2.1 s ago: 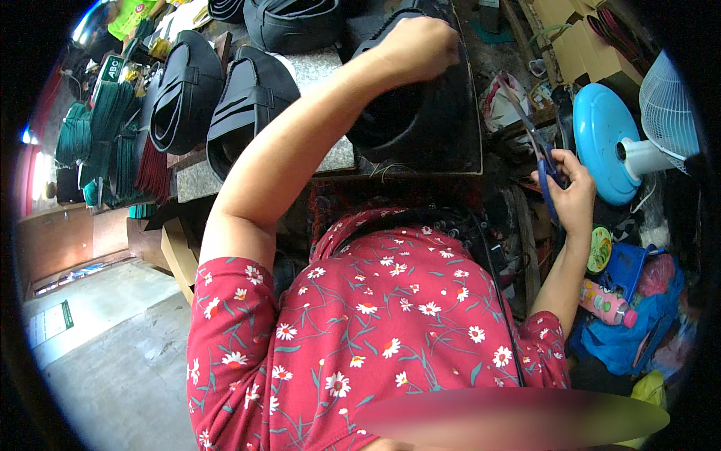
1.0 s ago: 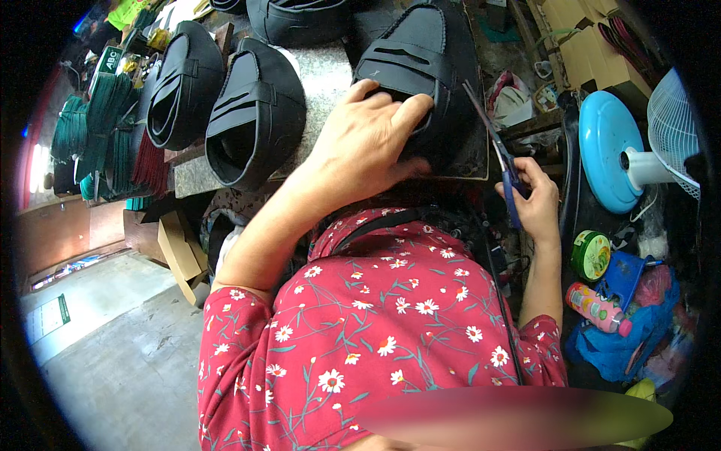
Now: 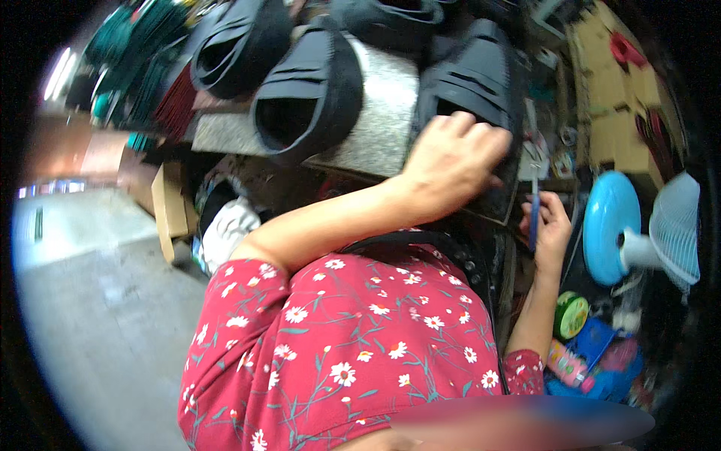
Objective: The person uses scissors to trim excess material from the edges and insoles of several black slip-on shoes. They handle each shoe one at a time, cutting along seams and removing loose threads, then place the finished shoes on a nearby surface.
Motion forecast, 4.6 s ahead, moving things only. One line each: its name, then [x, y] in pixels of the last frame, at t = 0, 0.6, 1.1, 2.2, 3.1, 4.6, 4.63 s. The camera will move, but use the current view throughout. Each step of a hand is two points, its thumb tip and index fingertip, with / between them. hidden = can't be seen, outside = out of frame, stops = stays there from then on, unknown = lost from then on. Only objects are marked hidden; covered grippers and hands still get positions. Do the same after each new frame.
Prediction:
blue-handled scissors: [534, 186] [585, 170] [602, 169] [580, 91] [580, 103] [477, 104] [481, 103]
black loafer upper: [471, 90] [475, 106] hidden hidden hidden hidden hidden
black loafer upper: [310, 88] [349, 120] [460, 113] [506, 85] [500, 95] [130, 247] [130, 247]
left hand: [492, 183]/[499, 146] [365, 225]/[362, 211] [514, 206]/[509, 198] [462, 193]/[459, 159] [452, 241]/[471, 206] [313, 194]/[311, 192] [317, 197]/[314, 193]
right hand: [523, 205]/[529, 199] [572, 188]/[575, 179] [582, 189]/[587, 177] [565, 111]/[575, 105] [563, 121]/[567, 115] [474, 112]/[478, 122] [479, 112]/[482, 123]

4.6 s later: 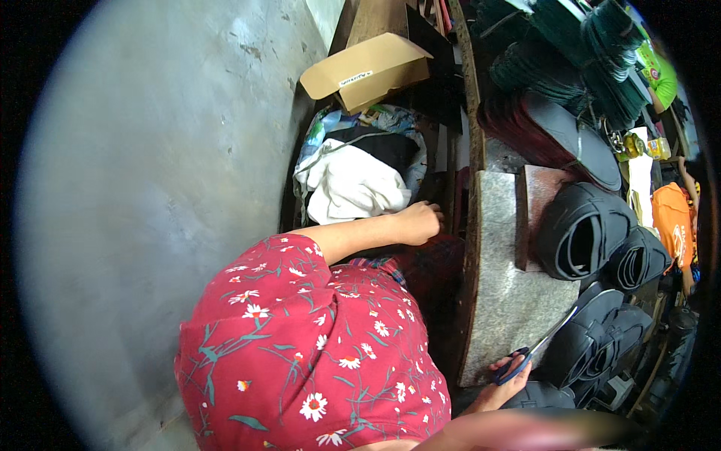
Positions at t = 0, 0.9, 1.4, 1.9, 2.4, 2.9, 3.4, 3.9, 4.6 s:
blue-handled scissors: [532, 352] [553, 381] [560, 393] [615, 359] [639, 378] hidden hidden hidden [599, 426]
bundle of black uppers with red and white lining: hidden hidden hidden [460, 117] [460, 117] [460, 117] [465, 149] [459, 160] [457, 162]
left hand: [429, 234]/[430, 229] [404, 198]/[400, 169] [408, 190]/[400, 168] [483, 172]/[480, 173] [489, 189]/[492, 182] [483, 182]/[494, 176] [484, 206]/[493, 200] [466, 217]/[466, 207] [492, 176]/[488, 177]
right hand: [527, 353]/[519, 353] [548, 388]/[540, 384] [555, 398]/[550, 393] [607, 372]/[594, 354] [637, 382]/[624, 380] [601, 439]/[593, 443] outside outside [597, 430]/[591, 413]

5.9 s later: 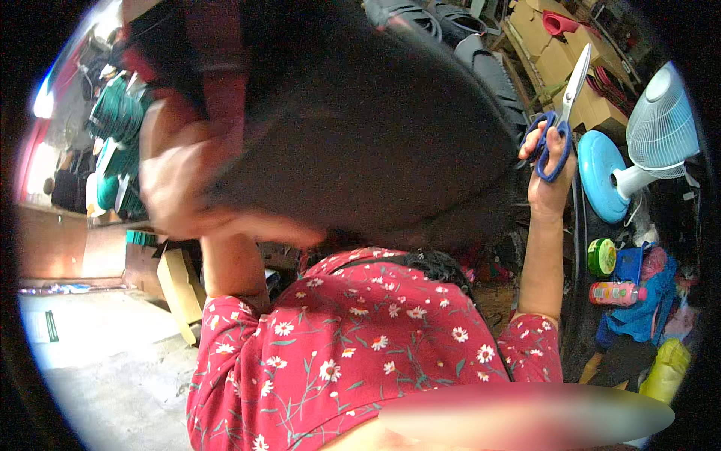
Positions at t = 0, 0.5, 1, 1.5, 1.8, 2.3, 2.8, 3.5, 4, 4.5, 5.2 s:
blue-handled scissors: [562, 122] [508, 93] [488, 88] [491, 88] [445, 22] [425, 38] [416, 76] [545, 114] [470, 158] [444, 161] [438, 153]
bundle of black uppers with red and white lining: [349, 124] [356, 62] [322, 67] [322, 67] [322, 67] [344, 66] [302, 106] [289, 118] [276, 130] stops
black loafer upper with loose threads: hidden [354, 155] [289, 145] [289, 145] [289, 145] [269, 135] [246, 176] stops
black loafer upper with red and white lining: hidden hidden hidden hidden hidden hidden [348, 83] [306, 117] [355, 143] [369, 150] [354, 170]
left hand: [290, 176]/[237, 129] [347, 159]/[316, 130] [60, 261]/[56, 137] [100, 379]/[55, 312] [329, 157]/[278, 138] [285, 166]/[242, 103] [336, 164]/[341, 139] [261, 128]/[261, 109] [305, 166]/[313, 160] [326, 185]/[315, 170] [330, 173]/[332, 149]
right hand: [552, 125]/[541, 123] [496, 106]/[492, 111] [485, 101]/[478, 112] [483, 107]/[479, 108] [430, 32]/[438, 38] [402, 69]/[409, 58] [409, 99]/[427, 79] [514, 157]/[529, 116] [454, 179]/[461, 172] [434, 188]/[446, 179] [496, 167]/[473, 130]

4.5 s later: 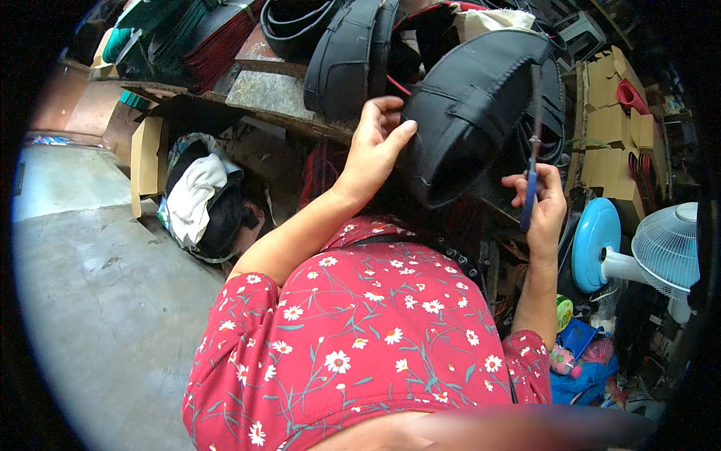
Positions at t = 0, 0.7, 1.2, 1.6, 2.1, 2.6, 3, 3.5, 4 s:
blue-handled scissors: [533, 158] [550, 151] [533, 139] [544, 129] [535, 120] [547, 124] [507, 116] [584, 135] [468, 183]
black loafer upper with red and white lining: [473, 110] [469, 122] [477, 123] [470, 122] [465, 121] [464, 120] [461, 123] [467, 135] [431, 196]
left hand: [413, 122]/[402, 102] [434, 113]/[459, 91] [448, 98]/[448, 91] [434, 105]/[453, 88] [420, 94]/[430, 75] [422, 105]/[437, 84] [423, 102]/[426, 95] [419, 140]/[442, 91] [400, 203]/[432, 163]
right hand: [517, 177]/[524, 174] [592, 191]/[593, 153] [593, 174]/[584, 135] [603, 165]/[595, 119] [590, 152]/[588, 114] [598, 156]/[600, 121] [566, 145]/[560, 107] [585, 157]/[591, 136] [473, 202]/[484, 197]

